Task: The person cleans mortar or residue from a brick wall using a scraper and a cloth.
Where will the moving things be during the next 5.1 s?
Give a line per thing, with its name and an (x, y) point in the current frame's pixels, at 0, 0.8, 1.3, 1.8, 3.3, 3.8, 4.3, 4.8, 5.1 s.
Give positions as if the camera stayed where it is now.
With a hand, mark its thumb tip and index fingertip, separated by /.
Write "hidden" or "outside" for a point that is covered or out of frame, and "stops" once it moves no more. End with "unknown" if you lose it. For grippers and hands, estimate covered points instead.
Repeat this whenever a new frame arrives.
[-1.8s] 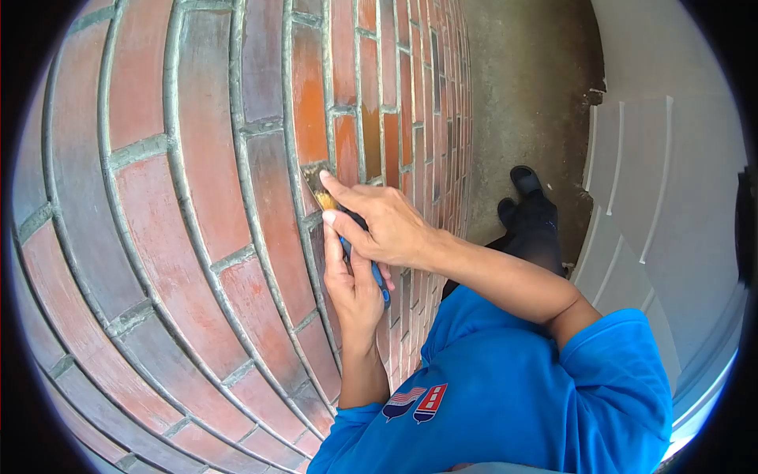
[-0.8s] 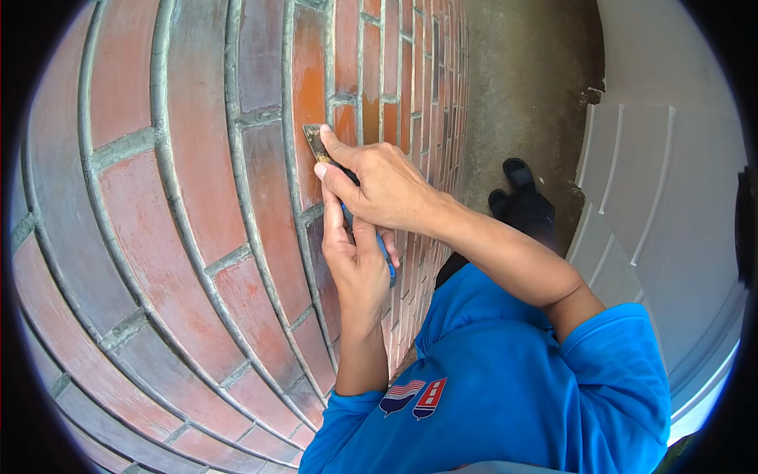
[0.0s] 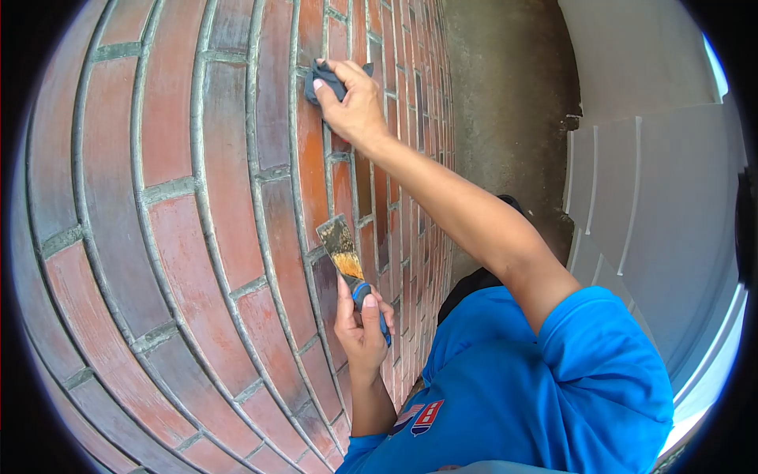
metal scraper with blue and black handle: (352, 275) (350, 269) (360, 258) (364, 189) (352, 111) stops
dark grey cloth with red stripes: (328, 83) (334, 111) (334, 75) (410, 162) (399, 122) (402, 119) (406, 121) stops
left hand: (369, 297)/(337, 268) (368, 290)/(363, 271) (366, 282)/(354, 251) (369, 200)/(377, 201) (342, 92)/(333, 98) (344, 88)/(333, 96) (348, 90)/(334, 98) (352, 92)/(335, 100) (353, 97)/(338, 101)
right hand: (322, 91)/(319, 73) (331, 83)/(333, 72) (335, 48)/(343, 34) (393, 127)/(385, 137) (338, 79)/(344, 92) (339, 79)/(354, 94) stops

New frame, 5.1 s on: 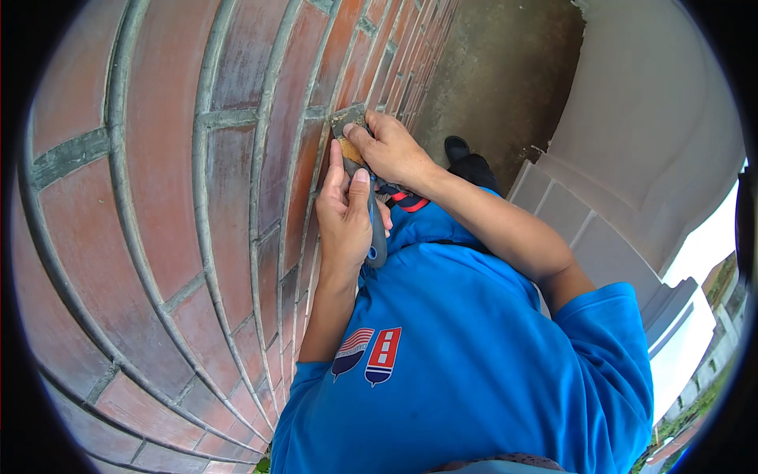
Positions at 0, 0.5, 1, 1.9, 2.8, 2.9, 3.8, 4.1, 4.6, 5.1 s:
metal scraper with blue and black handle: (356, 172) (336, 225) (324, 261) (327, 254) (249, 359) (245, 358) (257, 348) (257, 345) (252, 372) (240, 416)
dark grey cloth with red stripes: (402, 198) (359, 96) (347, 111) (374, 89) (118, 156) (96, 64) (136, 167) (78, 178) (95, 330) (142, 333)
left hand: (362, 172)/(339, 148) (342, 238)/(309, 195) (329, 275)/(294, 230) (333, 270)/(296, 226) (277, 365)/(204, 368) (272, 368)/(203, 364) (286, 354)/(204, 352) (282, 352)/(203, 347) (275, 377)/(208, 375) (265, 418)/(209, 424)
right hand: (348, 127)/(357, 140) (359, 91)/(359, 81) (348, 107)/(349, 94) (388, 54)/(394, 55) (86, 143)/(66, 100) unknown

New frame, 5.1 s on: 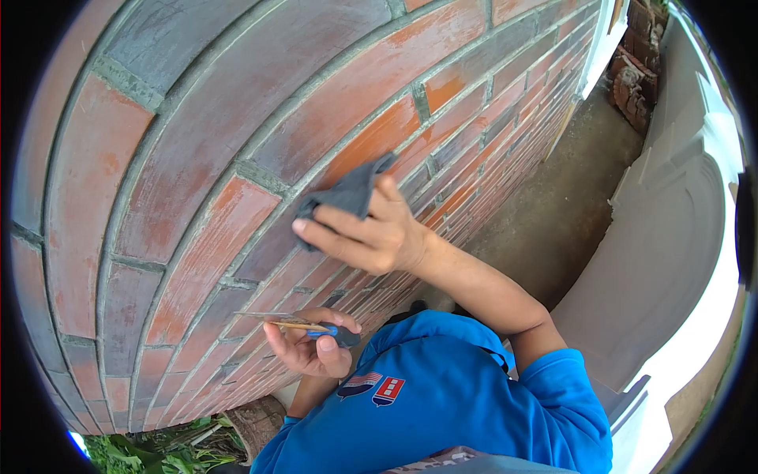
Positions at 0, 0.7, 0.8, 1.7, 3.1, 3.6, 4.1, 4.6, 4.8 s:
metal scraper with blue and black handle: (303, 327) (266, 352) (277, 351) (258, 367) (239, 379) (221, 394) (217, 405) (208, 433) (208, 434)
dark grey cloth with red stripes: (343, 199) (394, 45) (324, 100) (51, 156) hidden hidden hidden (162, 392) (168, 391)
left hand: (324, 343)/(254, 318) (286, 364)/(219, 357) (296, 364)/(230, 358) (270, 381)/(222, 352) (244, 385)/(215, 361) (231, 402)/(209, 385) (221, 414)/(211, 397) (222, 432)/(198, 440) (220, 433)/(198, 440)
right hand: (331, 233)/(311, 219) (372, 23)/outside (303, 101)/(312, 36) unknown

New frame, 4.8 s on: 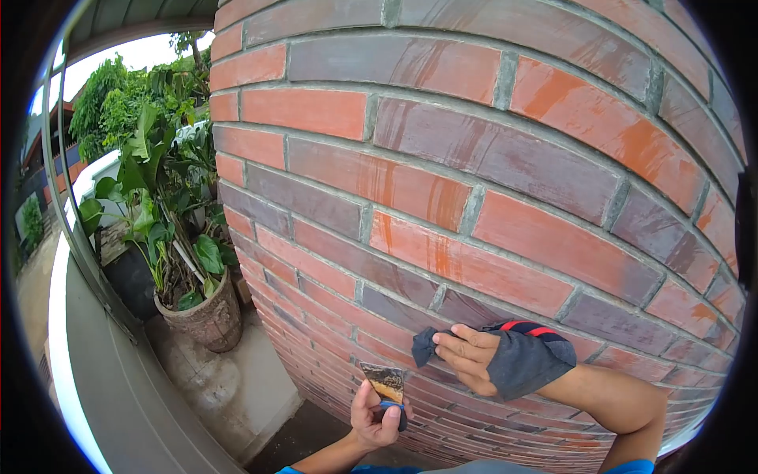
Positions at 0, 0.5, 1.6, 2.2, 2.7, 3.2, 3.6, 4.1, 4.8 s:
metal scraper with blue and black handle: (390, 395) (361, 374) (418, 423) (395, 424) (310, 383) (284, 363) (300, 357) (308, 356) (314, 334)
dark grey cloth with red stripes: (507, 354) (673, 367) (581, 417) (553, 417) (414, 375) (344, 350) (468, 408) (374, 355) (346, 336)
left hand: (395, 407)/(362, 378) (381, 385)/(366, 376) (431, 422)/(425, 419) (406, 423)/(400, 426) (324, 381)/(321, 387) (299, 363)/(298, 367) (314, 363)/(310, 357) (327, 359)/(323, 352) (334, 329)/(324, 322)
right hand: (471, 365)/(457, 355) (665, 364)/(672, 353) (587, 412)/(600, 403) (549, 410)/(560, 405) (402, 385)/(400, 368) (337, 359)/(331, 344) (476, 398)/(487, 394) (368, 370)/(370, 344) (343, 381)/(346, 342)

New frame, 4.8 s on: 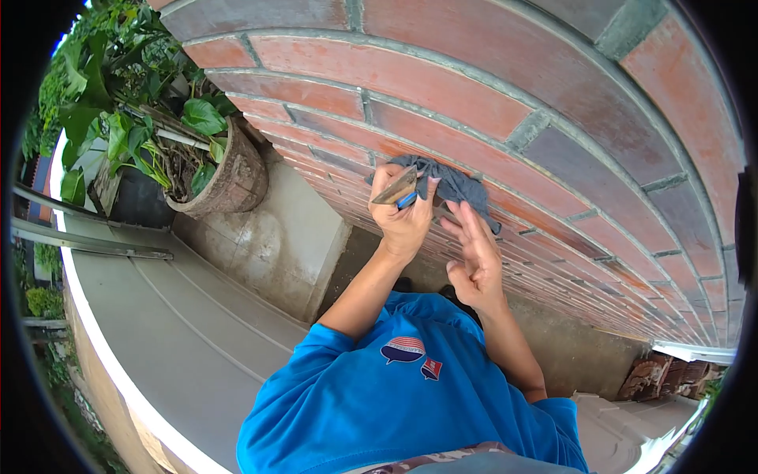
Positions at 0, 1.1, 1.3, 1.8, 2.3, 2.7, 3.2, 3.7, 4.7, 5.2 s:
metal scraper with blue and black handle: (400, 192) (302, 170) (367, 193) (511, 277) (483, 274) (491, 267) (530, 282) (595, 315) (621, 356) (625, 363)
dark grey cloth with red stripes: (454, 187) (340, 169) (400, 196) (537, 280) (530, 257) (631, 304) (654, 310) (629, 305) (581, 391) (588, 392)
left hand: (431, 178)/(413, 169) (342, 158)/(336, 163) (395, 185)/(385, 184) (527, 291)/(530, 274) (501, 286)/(504, 270) (499, 274)/(497, 277) (537, 288)/(533, 287) (602, 320)/(589, 316) (627, 355)/(612, 359) (631, 363)/(616, 365)
right hand: (457, 261)/(462, 205) (518, 296)/(514, 277) (519, 301)/(517, 284) (534, 287)/(533, 272) (524, 266)/(536, 258) (629, 299)/(629, 305) (652, 308)/(660, 313) (626, 305)/(637, 312) (587, 389)/(584, 384) (590, 391)/(590, 388)

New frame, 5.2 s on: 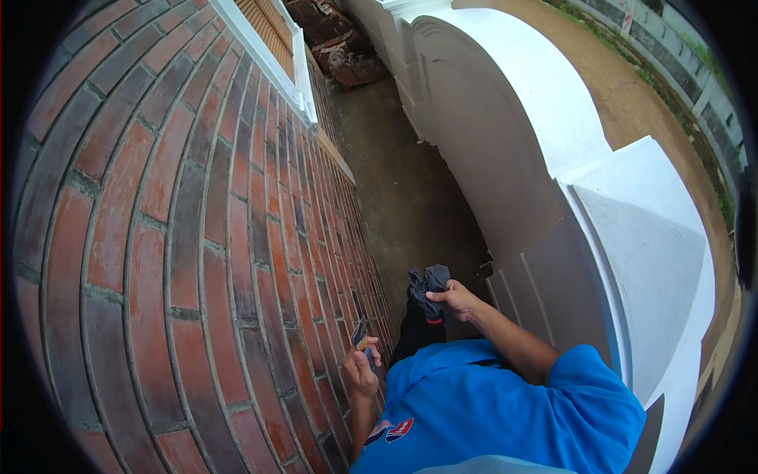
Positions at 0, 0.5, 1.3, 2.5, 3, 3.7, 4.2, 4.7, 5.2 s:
metal scraper with blue and black handle: (362, 341) (322, 254) (328, 151) (288, 114) (279, 101) (249, 58) (235, 35) (241, 46) (232, 68)
dark grey cloth with red stripes: (429, 290) (373, 224) (363, 130) (284, 70) (247, 43) (235, 28) (256, 38) (227, 35) (194, 35)
left hand: (355, 353)/(374, 341) (313, 256)/(334, 255) (337, 142)/(344, 150) (293, 106)/(297, 110) (285, 91)/(288, 96) (255, 54)/(253, 59) (235, 31)/(231, 38) (244, 39)/(247, 50) (237, 60)/(235, 73)
right hand: (426, 295)/(423, 290) (371, 225)/(369, 225) (369, 131)/(364, 132) (285, 75)/(283, 70) (250, 48)/(246, 41) (240, 36)/(233, 28) (259, 42)/(253, 34) (225, 45)/(219, 38) (201, 38)/(191, 34)

